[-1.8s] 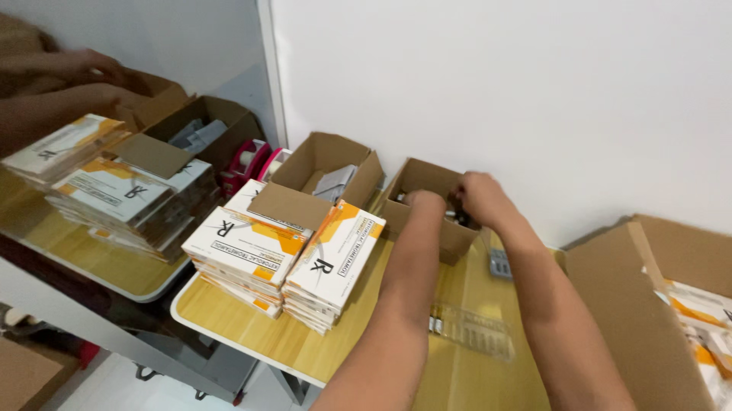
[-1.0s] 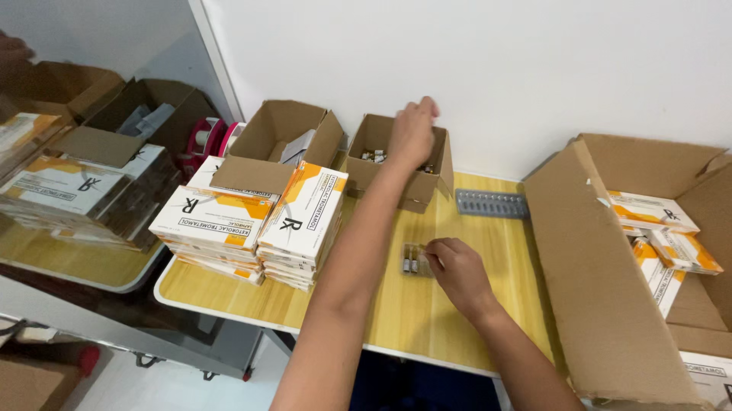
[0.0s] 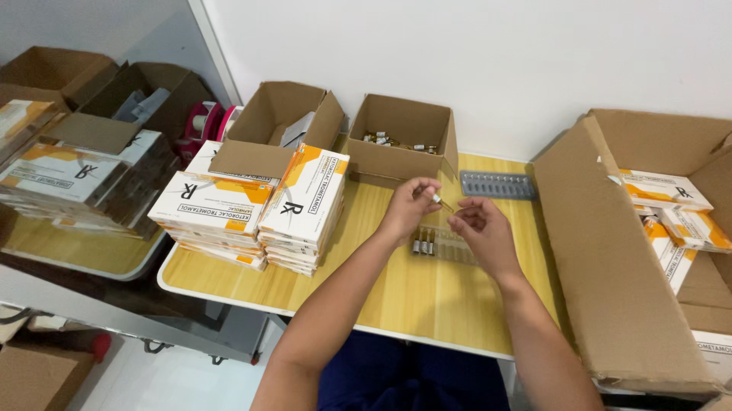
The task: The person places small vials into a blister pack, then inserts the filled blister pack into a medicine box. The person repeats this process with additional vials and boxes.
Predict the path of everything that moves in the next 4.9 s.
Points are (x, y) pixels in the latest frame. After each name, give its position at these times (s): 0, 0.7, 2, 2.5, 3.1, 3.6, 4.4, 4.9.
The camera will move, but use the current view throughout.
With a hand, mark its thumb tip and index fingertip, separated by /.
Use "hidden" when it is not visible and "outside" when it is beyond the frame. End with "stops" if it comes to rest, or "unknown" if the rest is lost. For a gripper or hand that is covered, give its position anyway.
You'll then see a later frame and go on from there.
amber vial with white label: (441, 202) (442, 247) (435, 241) stops
amber vial with white label: hidden hidden hidden hidden hidden hidden (432, 131) (448, 197)
left hand: (433, 186)/(438, 187) (439, 231)/(438, 223) (403, 123)/(405, 127) (399, 139)/(392, 137) (395, 142)/(391, 142) (396, 134)/(395, 136) (423, 134)/(425, 127) (443, 198)/(445, 195)
right hand: (453, 219)/(459, 207) (449, 234)/(446, 231) (433, 143)/(429, 142) (386, 135)/(390, 139) (392, 139)/(402, 143) (398, 145)/(405, 145) (475, 183)/(480, 175) (445, 250)/(447, 243)

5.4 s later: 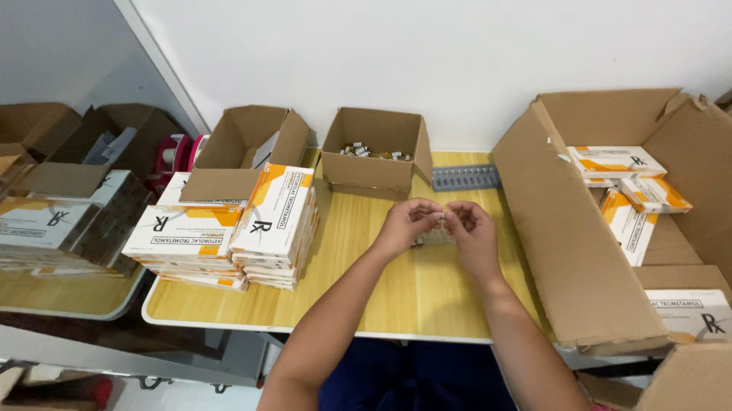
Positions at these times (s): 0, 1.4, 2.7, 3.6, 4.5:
amber vial with white label: (440, 215) (432, 248) stops
amber vial with white label: hidden hidden hidden (405, 98) (443, 220)
left hand: (438, 216)/(440, 212) (376, 133)/(376, 134) (376, 146)/(375, 149) (410, 105)/(408, 101) (434, 213)/(431, 211)
right hand: (448, 212)/(449, 208) (402, 154)/(407, 151) (369, 142)/(378, 142) (451, 228)/(452, 221) (449, 240)/(456, 231)

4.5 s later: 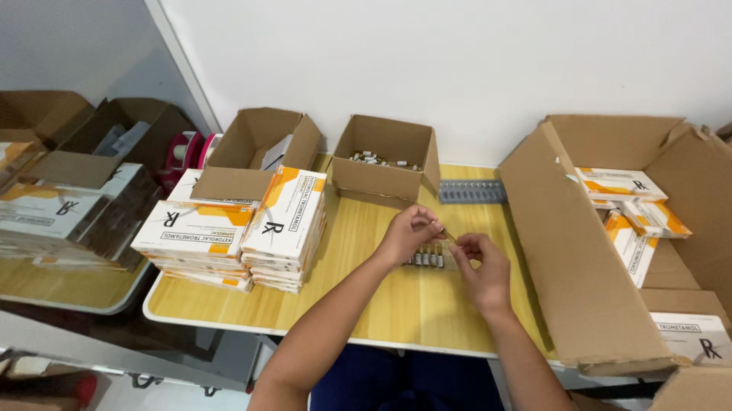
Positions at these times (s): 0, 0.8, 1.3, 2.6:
amber vial with white label: (445, 233) (450, 263) stops
left hand: (438, 225)/(435, 222) (437, 287)/(454, 242) (436, 284)/(449, 241) (371, 130)/(372, 133)
right hand: (453, 252)/(459, 244) (461, 254)/(460, 242) (450, 269)/(452, 263) (392, 156)/(395, 155)

